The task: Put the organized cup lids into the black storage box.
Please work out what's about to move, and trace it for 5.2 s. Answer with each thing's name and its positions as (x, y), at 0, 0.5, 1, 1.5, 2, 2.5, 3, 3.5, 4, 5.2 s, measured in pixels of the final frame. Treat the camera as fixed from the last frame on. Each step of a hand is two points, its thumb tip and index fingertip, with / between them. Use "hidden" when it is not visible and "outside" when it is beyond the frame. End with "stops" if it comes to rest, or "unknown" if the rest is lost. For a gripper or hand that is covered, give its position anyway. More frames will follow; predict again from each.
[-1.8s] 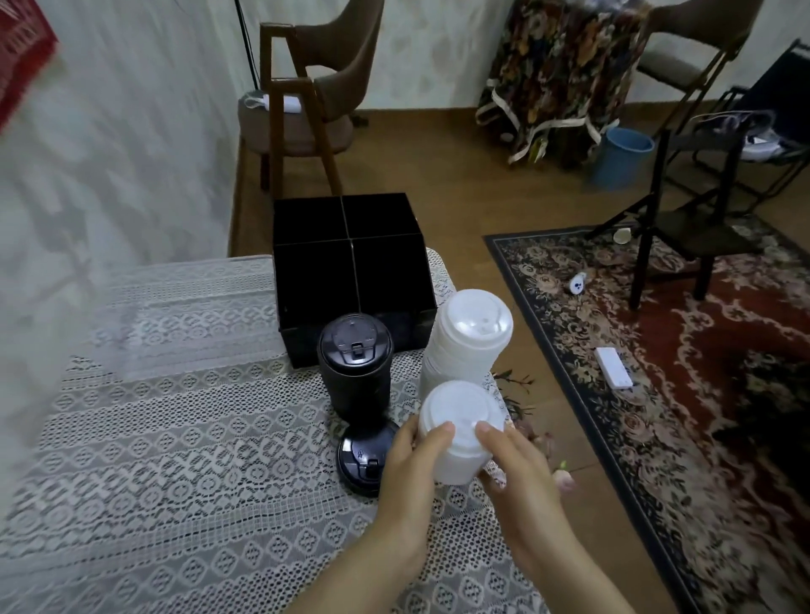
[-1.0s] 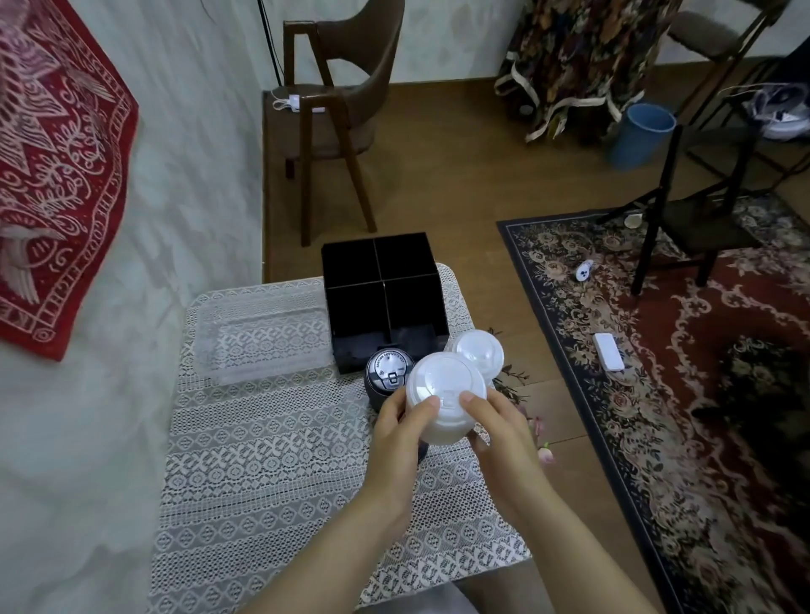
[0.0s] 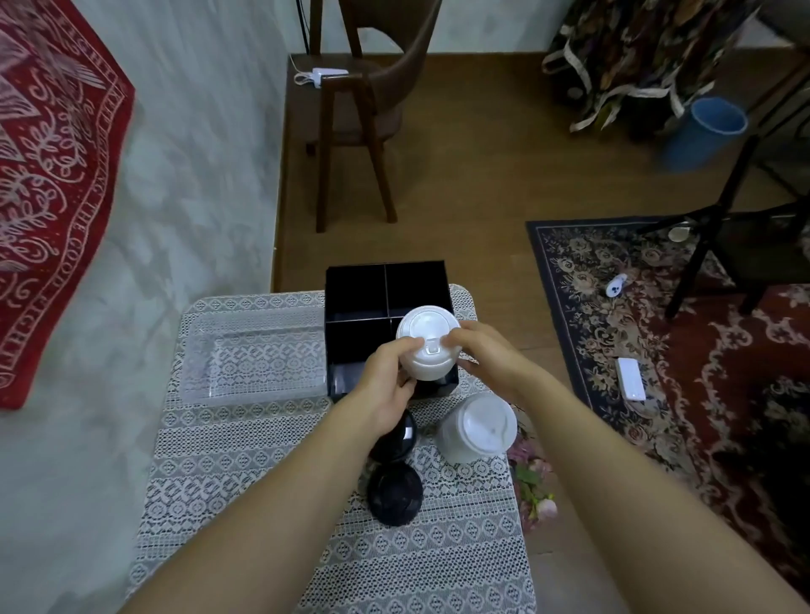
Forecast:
short stack of white cup lids: (428, 341) (423, 344) (424, 345) (419, 350) (416, 354) stops
short stack of black cup lids: (394, 494) (394, 494) (394, 494) (394, 494) (394, 494) (394, 494) (394, 494) (394, 494) (395, 491) (310, 454)
left hand: (424, 344)/(429, 344) (423, 347)/(429, 341) (427, 349)/(427, 343) (426, 361)/(427, 353) (425, 365)/(431, 356) (417, 349)/(429, 352) (403, 354)/(409, 344) (353, 476)/(352, 458) (378, 489)/(383, 481) (281, 465)/(279, 438)
right hand: (443, 343)/(436, 344) (433, 341)/(432, 344) (440, 347)/(431, 349) (439, 346)/(444, 342) (430, 357)/(433, 341) (434, 322)/(416, 342) (434, 341)/(424, 336) (415, 486)/(424, 459) (406, 499)/(407, 479) (331, 459)/(341, 425)

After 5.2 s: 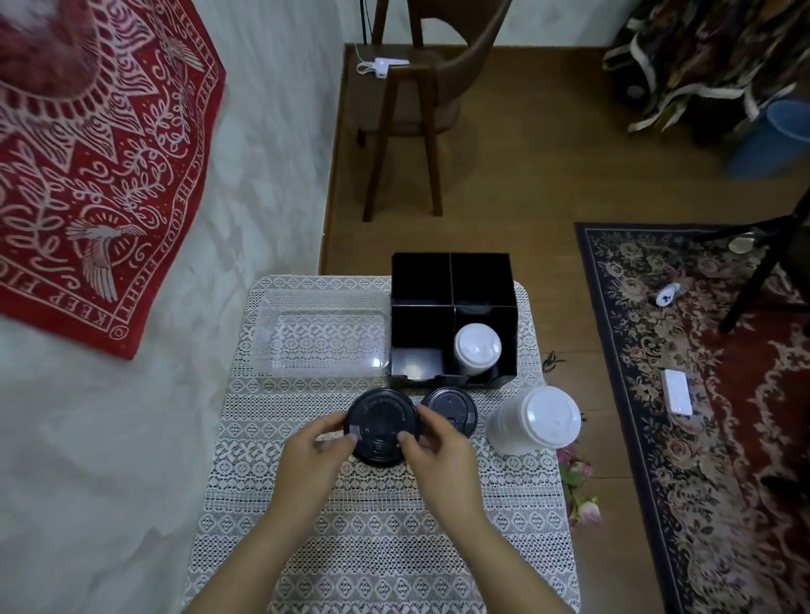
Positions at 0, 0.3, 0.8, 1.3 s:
short stack of black cup lids: (382, 427) (406, 373) (421, 342) (417, 343)
left hand: (357, 433)/(354, 409) (383, 378)/(379, 355) (421, 373)/(407, 332) (419, 377)/(411, 344)
right hand: (402, 434)/(410, 402) (425, 377)/(431, 345) (434, 372)/(433, 326) (423, 366)/(430, 331)

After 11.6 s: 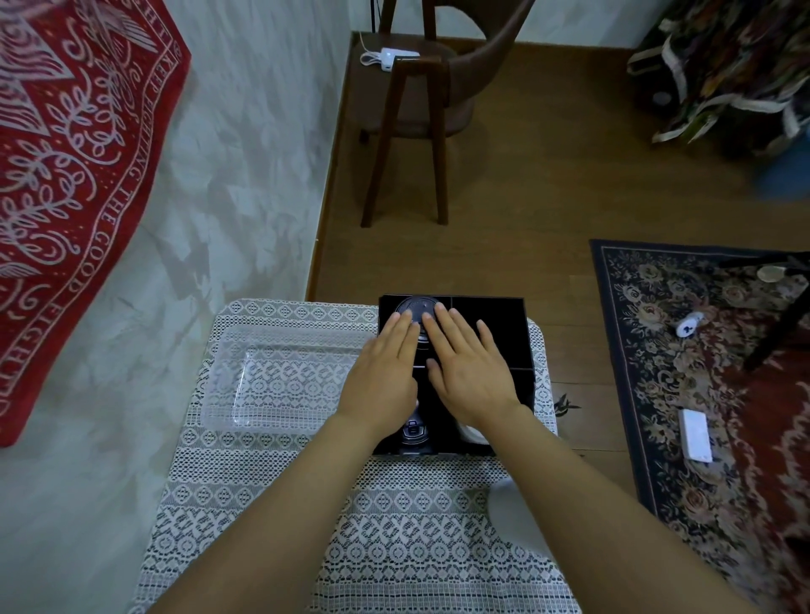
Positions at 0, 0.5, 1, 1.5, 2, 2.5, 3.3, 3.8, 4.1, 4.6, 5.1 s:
tall stack of white cup lids: (514, 515) (514, 515) (514, 515) (539, 513) (539, 509) (552, 518) (553, 519) (560, 524) (571, 515) (583, 390) (534, 301)
left hand: (405, 369)/(412, 312) (428, 392)/(437, 334) (503, 526)/(514, 471) (500, 510)/(505, 497) (506, 494)/(517, 507) (516, 497)/(532, 509) (521, 485)/(531, 502) (503, 512)/(518, 519) (495, 522)/(511, 529) (496, 415)/(515, 420) (488, 340)/(500, 339)

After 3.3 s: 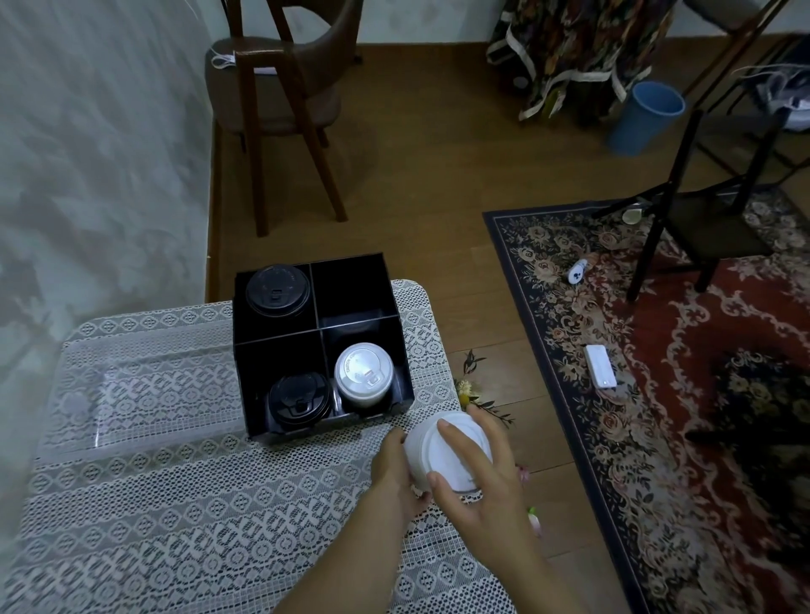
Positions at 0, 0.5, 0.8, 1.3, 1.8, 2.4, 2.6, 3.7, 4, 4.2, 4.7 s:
tall stack of white cup lids: (445, 453) (443, 452) (437, 434) (401, 302) (361, 237) (351, 245) (352, 251) (348, 279) (349, 277) stops
left hand: (413, 431)/(430, 447) (396, 460)/(415, 465) (380, 467)/(397, 471) (347, 357)/(365, 357) (335, 290)/(345, 285) (327, 263)/(348, 251) (322, 262)/(348, 257) (327, 273)/(360, 270) (344, 276)/(351, 274) (347, 303)/(341, 261) (355, 314)/(344, 262)
right hand: (431, 474)/(436, 420) (431, 476)/(434, 414) (424, 457)/(418, 388) (370, 277)/(359, 199) (337, 211)/(331, 149) (336, 226)/(335, 175) (333, 231)/(332, 185) (338, 285)/(341, 252) (341, 290)/(344, 251) (351, 282)/(351, 243) (360, 307)/(366, 264)

